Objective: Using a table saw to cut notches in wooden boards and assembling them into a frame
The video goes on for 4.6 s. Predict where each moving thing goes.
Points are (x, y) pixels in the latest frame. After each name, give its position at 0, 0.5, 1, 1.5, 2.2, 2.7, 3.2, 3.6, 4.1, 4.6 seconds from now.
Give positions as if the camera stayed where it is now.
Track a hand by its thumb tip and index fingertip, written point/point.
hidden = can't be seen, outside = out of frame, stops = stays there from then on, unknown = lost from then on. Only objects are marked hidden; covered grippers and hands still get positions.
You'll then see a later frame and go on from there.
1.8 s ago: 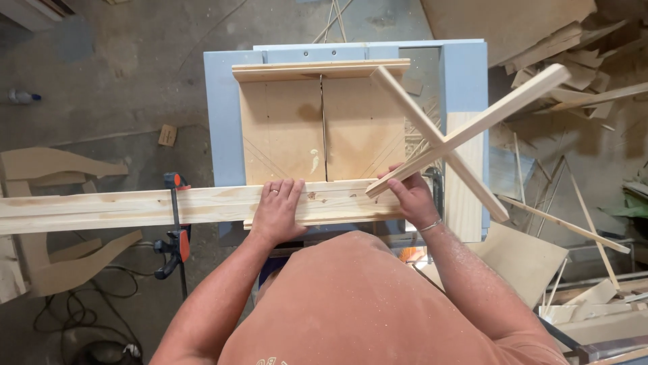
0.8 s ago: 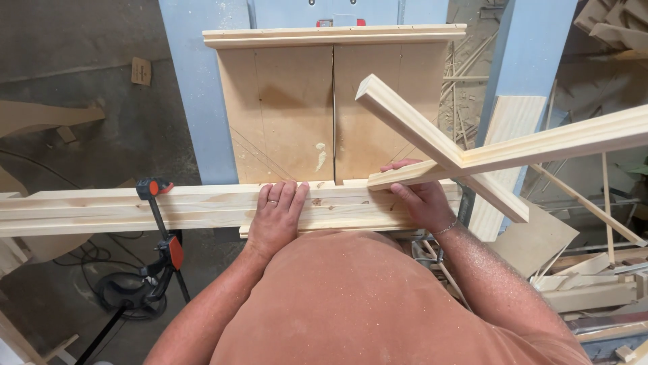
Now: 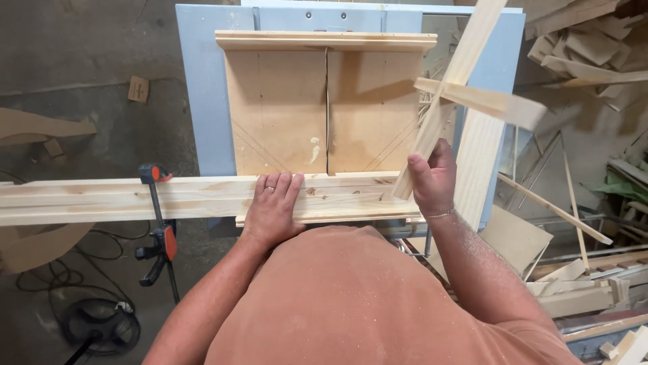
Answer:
wooden cross: (448, 93) (427, 123) (411, 141) (360, 203) (381, 184) (413, 136) (404, 157) (442, 160) (488, 171) (464, 185)
clamped bundle of notched pine boards: (182, 198) (182, 204) (182, 209) (187, 219) (187, 219) (187, 219) (187, 219) (175, 211) (176, 201) (178, 217)
wooden crosscut sled: (327, 122) (327, 122) (327, 122) (327, 122) (327, 122) (327, 122) (327, 122) (327, 122) (327, 122) (323, 142)
left hand: (297, 223)/(299, 176) (301, 227)/(300, 178) (309, 219)/(298, 184) (292, 289)/(292, 289) (268, 215)/(270, 202) (265, 296)/(266, 294) (57, 221)/(82, 224) (38, 221)/(71, 187) (56, 201)/(86, 191) (60, 218)/(89, 210)
right hand: (416, 154)/(424, 148) (403, 175)/(405, 163) (383, 183)/(390, 176) (354, 221)/(350, 219) (370, 200)/(370, 196) (380, 175)/(382, 172) (376, 193)/(382, 192) (399, 201)/(404, 191) (447, 204)/(452, 201) (436, 223)/(440, 214)

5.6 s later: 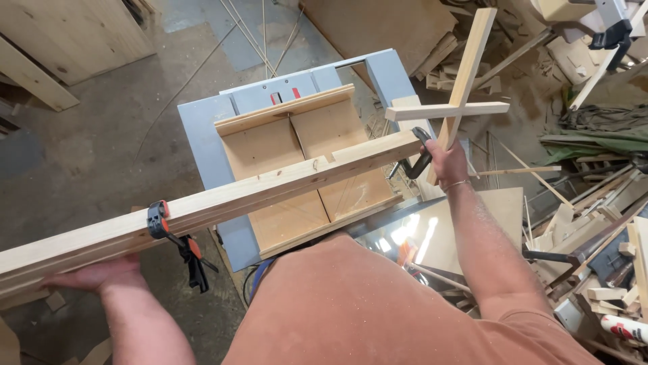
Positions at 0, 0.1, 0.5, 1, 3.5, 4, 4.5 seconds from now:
wooden cross: (455, 111) (449, 117) (436, 138) (437, 145) hidden hidden (204, 279)
clamped bundle of notched pine boards: (190, 213) (188, 213) (195, 228) (204, 233) stops
left hand: (44, 282)/(61, 239) (45, 282)/(60, 229) (71, 287)/(86, 244) (92, 293)/(119, 248) outside outside outside
right hand: (427, 138)/(429, 137) (422, 145)/(421, 146) (411, 165)/(411, 163) (417, 176)/(419, 169) unknown

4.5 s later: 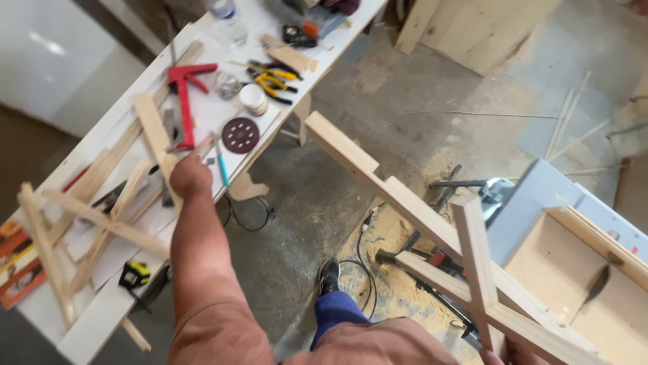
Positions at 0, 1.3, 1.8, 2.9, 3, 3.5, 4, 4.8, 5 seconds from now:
wooden cross: (486, 309) outside outside outside outside outside outside outside outside
left hand: (201, 163)/(199, 164) outside outside (640, 348)/outside (627, 341)/(636, 329) (615, 341)/(627, 331) (615, 342)/(629, 334) (619, 343)/(636, 338) (623, 345)/(639, 338)
right hand: (480, 353)/(492, 325) outside outside outside outside outside outside outside outside

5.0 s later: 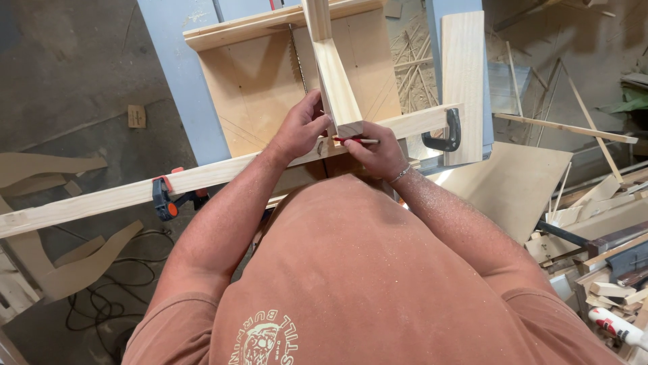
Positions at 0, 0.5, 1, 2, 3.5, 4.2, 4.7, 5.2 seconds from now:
red pencil: (357, 141) (351, 140) (351, 140) (378, 127) (352, 138) (351, 138) (351, 140) (379, 124)
right hand: (342, 140)/(342, 134) (340, 141)/(342, 134) (337, 141)/(342, 136) (369, 117)/(362, 129) (339, 139)/(343, 136) (340, 140)/(341, 135) (339, 140)/(340, 134) (368, 116)/(362, 134)

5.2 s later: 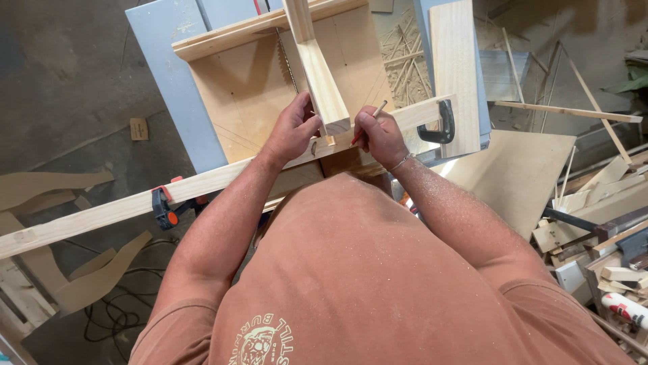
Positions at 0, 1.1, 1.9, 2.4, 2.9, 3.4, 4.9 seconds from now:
wooden cross: (306, 44) (210, 70) outside outside outside outside hidden
red pencil: (372, 120) (363, 108) hidden hidden hidden (86, 337) hidden
left hand: (322, 117)/(324, 99) (250, 142)/(248, 122) outside outside outside outside unknown
right hand: (359, 112)/(355, 131) (349, 110)/(347, 128) (358, 146)/(352, 139) unknown

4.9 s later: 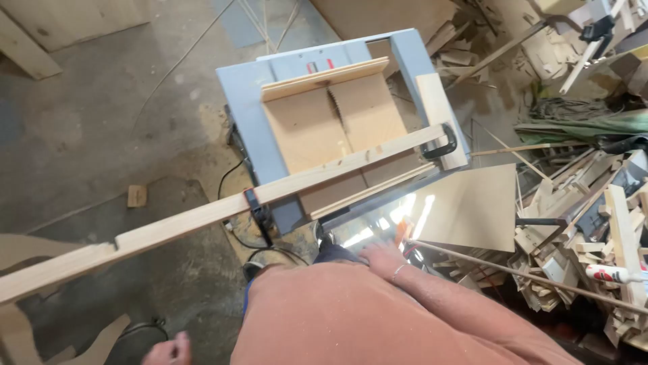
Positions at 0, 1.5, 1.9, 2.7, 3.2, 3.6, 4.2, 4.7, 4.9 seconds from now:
clamped bundle of notched pine boards: (269, 193) (273, 181) (270, 176) (273, 169) (262, 168) (264, 158) (276, 182) stops
right hand: (357, 267)/(358, 254) (406, 147)/(399, 134) (399, 140)/(397, 128) (393, 142)/(394, 125) (385, 129)/(393, 115) (389, 115)/(406, 101) (389, 142)/(394, 138) (388, 153)/(393, 140) (386, 150)/(391, 136)

